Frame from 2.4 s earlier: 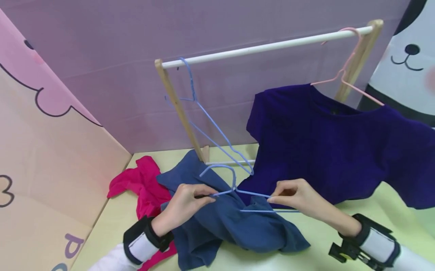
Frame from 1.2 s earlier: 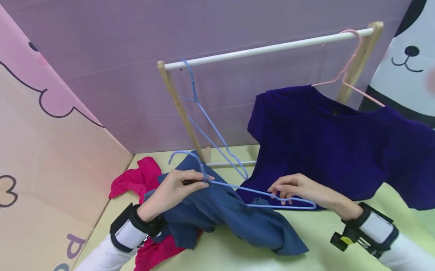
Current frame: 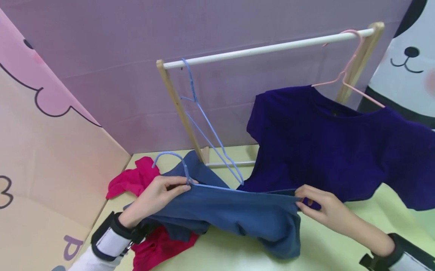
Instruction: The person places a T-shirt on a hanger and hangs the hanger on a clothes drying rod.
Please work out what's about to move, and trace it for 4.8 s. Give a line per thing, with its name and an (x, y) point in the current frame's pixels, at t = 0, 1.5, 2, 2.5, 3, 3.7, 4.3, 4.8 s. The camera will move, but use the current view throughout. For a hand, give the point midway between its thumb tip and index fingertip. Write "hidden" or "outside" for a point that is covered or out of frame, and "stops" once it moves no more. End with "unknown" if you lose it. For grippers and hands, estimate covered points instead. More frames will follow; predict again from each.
slate blue T-shirt: (228, 211) (227, 215) (230, 216) (233, 217) (246, 217) (264, 202) (285, 172) (294, 137)
blue wire hanger: (192, 184) (224, 190) (225, 192) (240, 189) (268, 192) (286, 160) (303, 115) (310, 64)
left hand: (195, 187) (224, 192) (226, 194) (225, 196) (225, 202) (216, 209) (214, 215) (213, 216)
right hand: (297, 203) (272, 209) (280, 210) (295, 208) (327, 214) (340, 200) (351, 159) (359, 112)

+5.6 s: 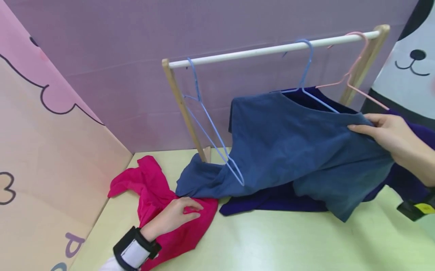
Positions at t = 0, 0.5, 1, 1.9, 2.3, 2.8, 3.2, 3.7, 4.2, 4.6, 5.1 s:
magenta T-shirt: (159, 202) (159, 202) (159, 202) (162, 204) (165, 203) (175, 191) (198, 189) (234, 209) (233, 217) (233, 216) (236, 211)
left hand: (203, 212) (188, 218) (174, 226) (169, 227) (166, 197) (161, 160) (187, 148) (238, 169) (246, 188) (237, 189) (219, 205)
right hand: (347, 125) (350, 126) (359, 135) (330, 181) (331, 186) (334, 188) (321, 187) (281, 193) (262, 200) (267, 197) (273, 193)

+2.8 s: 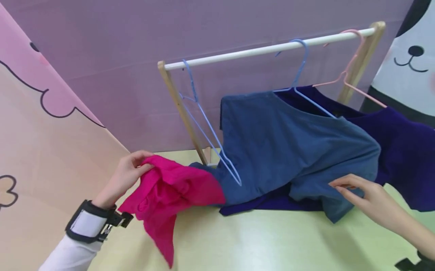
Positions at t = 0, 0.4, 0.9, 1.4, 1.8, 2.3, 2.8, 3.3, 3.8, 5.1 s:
magenta T-shirt: (170, 192) (191, 189) (224, 209) (226, 218) (227, 216) (230, 211) (230, 210) (229, 209) (232, 219) (223, 215)
left hand: (158, 161) (184, 149) (234, 169) (243, 188) (235, 189) (217, 205) (214, 198) (214, 197) (216, 214) (212, 192)
right hand: (332, 187) (319, 186) (278, 193) (259, 200) (265, 197) (271, 193) (280, 193) (293, 184) (293, 183) (242, 155)

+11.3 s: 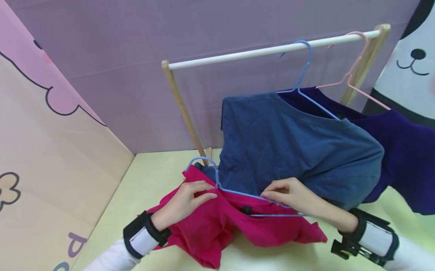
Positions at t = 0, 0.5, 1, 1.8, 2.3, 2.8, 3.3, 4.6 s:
magenta T-shirt: (230, 218) (228, 217) (227, 212) (227, 214) (228, 215) (228, 217) (231, 217) (266, 183)
blue wire hanger: (219, 187) (212, 185) (202, 179) (208, 183) (213, 186) (223, 187) (237, 184) (280, 123)
left hand: (218, 195) (212, 193) (201, 186) (208, 191) (212, 192) (221, 192) (224, 192) (199, 183)
right hand: (264, 195) (275, 208) (297, 215) (287, 204) (292, 206) (276, 206) (282, 202) (339, 154)

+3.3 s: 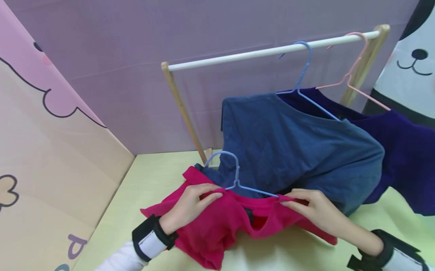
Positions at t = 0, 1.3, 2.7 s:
magenta T-shirt: (231, 218) (266, 184) (272, 156)
blue wire hanger: (237, 185) (280, 123) (280, 93)
left hand: (224, 194) (199, 185) (204, 205)
right hand: (283, 203) (339, 154) (324, 122)

